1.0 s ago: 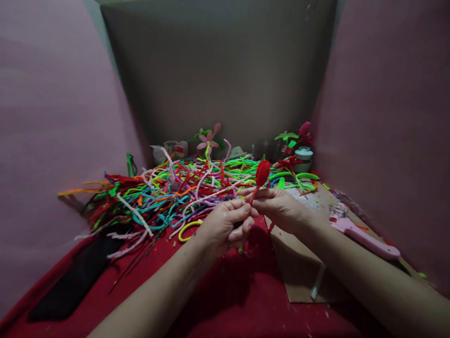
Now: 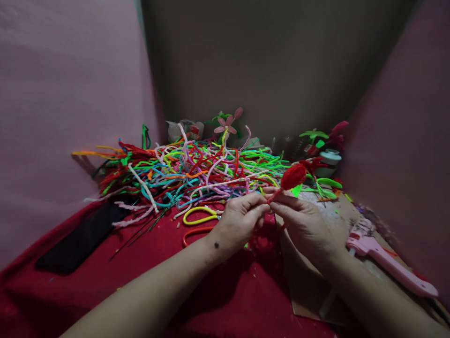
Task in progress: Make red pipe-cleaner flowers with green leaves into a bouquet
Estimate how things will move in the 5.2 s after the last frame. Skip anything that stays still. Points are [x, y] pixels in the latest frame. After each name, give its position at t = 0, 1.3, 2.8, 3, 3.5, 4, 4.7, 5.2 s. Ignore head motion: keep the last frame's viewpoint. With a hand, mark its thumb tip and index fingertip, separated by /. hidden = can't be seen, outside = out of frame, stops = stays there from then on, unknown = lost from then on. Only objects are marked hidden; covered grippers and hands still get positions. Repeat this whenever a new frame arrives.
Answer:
red pipe-cleaner flower on a stem: [290, 179] [292, 185] [293, 187] [294, 190] [296, 187] [292, 184] [289, 183] [290, 187]
left hand: [270, 206]/[271, 217] [266, 209]/[272, 215] [265, 210]/[273, 211] [266, 212]/[273, 214] [272, 215]/[273, 223] [273, 215]/[272, 225] [265, 209]/[266, 218] [265, 213]/[268, 215]
right hand: [271, 206]/[267, 193] [270, 208]/[266, 198] [270, 210]/[266, 201] [269, 212]/[262, 198] [272, 213]/[261, 194] [273, 208]/[268, 203] [268, 205]/[260, 196] [270, 207]/[261, 199]

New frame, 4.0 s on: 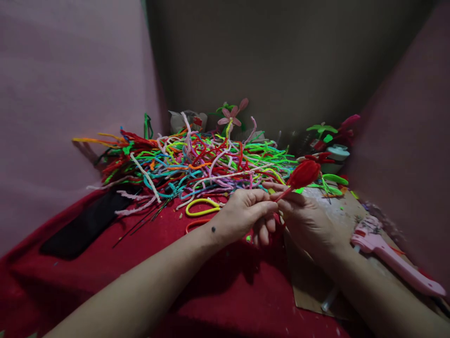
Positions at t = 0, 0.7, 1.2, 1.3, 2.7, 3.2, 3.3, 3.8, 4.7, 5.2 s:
red pipe-cleaner flower on a stem: [301, 177] [297, 176] [298, 180] [298, 182] [297, 183] [297, 181] [300, 180] [304, 179] [298, 178] [276, 190]
left hand: [279, 208]/[277, 218] [271, 201]/[271, 211] [270, 206]/[273, 209] [267, 204]/[272, 209] [268, 206]/[272, 200] [271, 201]/[276, 205] [274, 201]/[274, 208] [276, 199]/[272, 209] [273, 203]/[272, 206] [276, 212]/[270, 216]
right hand: [279, 201]/[274, 196] [274, 198]/[265, 189] [276, 199]/[266, 191] [276, 200]/[265, 193] [275, 199]/[267, 197] [275, 200]/[265, 192] [276, 200]/[265, 188] [276, 200]/[269, 188] [276, 203]/[271, 199] [262, 219]/[264, 225]

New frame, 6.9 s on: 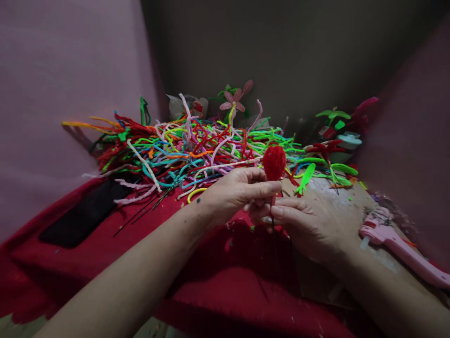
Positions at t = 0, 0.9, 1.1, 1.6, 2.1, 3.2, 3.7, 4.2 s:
red pipe-cleaner flower on a stem: [274, 169] [271, 169] [268, 172] [269, 178] [270, 180] [268, 177] [271, 177] [275, 169]
left hand: [285, 187]/[280, 197] [288, 190]/[277, 201] [289, 192]/[271, 206] [286, 199]/[267, 212] [288, 199]/[267, 217] [282, 201]/[266, 211] [277, 202]/[266, 212] [280, 193]/[273, 202]
right hand: [270, 212]/[258, 216] [268, 209]/[267, 224] [268, 211]/[260, 220] [273, 215]/[262, 231] [272, 219]/[260, 229] [273, 214]/[259, 223] [270, 217]/[258, 224] [268, 209]/[261, 217]

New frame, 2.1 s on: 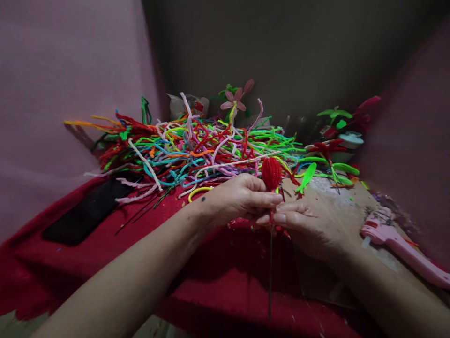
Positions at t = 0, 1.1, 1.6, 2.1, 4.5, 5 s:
red pipe-cleaner flower on a stem: [271, 178] [269, 176] [273, 176] [276, 168] [268, 173] [273, 167]
left hand: [290, 198]/[268, 215] [283, 200]/[267, 210] [278, 200]/[267, 210] [281, 192]/[274, 201] [280, 198]/[266, 211] [287, 196]/[271, 200]
right hand: [273, 218]/[261, 228] [274, 213]/[260, 221] [271, 216]/[259, 223] [269, 207]/[262, 215] unknown

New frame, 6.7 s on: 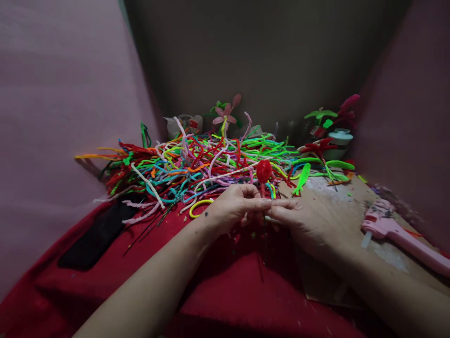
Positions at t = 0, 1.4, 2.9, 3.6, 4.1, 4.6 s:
red pipe-cleaner flower on a stem: [264, 175] [248, 173] [254, 174] [254, 174] [252, 174] [260, 167]
left hand: [277, 202]/[262, 207] [271, 199]/[262, 207] [266, 191]/[265, 198] [273, 197]/[263, 209] [272, 201]/[262, 210] [271, 195]/[266, 203]

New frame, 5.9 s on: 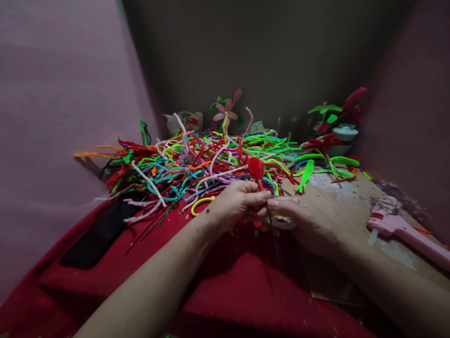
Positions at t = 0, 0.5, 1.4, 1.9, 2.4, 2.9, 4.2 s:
red pipe-cleaner flower on a stem: [257, 172] [259, 174] [266, 169] [263, 168] [263, 172] [265, 170] [286, 149]
left hand: [278, 195]/[270, 208] [271, 198]/[262, 209] [273, 187]/[266, 205] [278, 197]/[264, 207] [274, 199]/[266, 209] [273, 192]/[273, 202] [274, 169]/[270, 170]
right hand: [269, 206]/[262, 220] [272, 214]/[258, 223] [271, 208]/[280, 223] [270, 214]/[269, 227] [265, 214]/[258, 223] [268, 215]/[269, 227] [284, 204]/[276, 213]

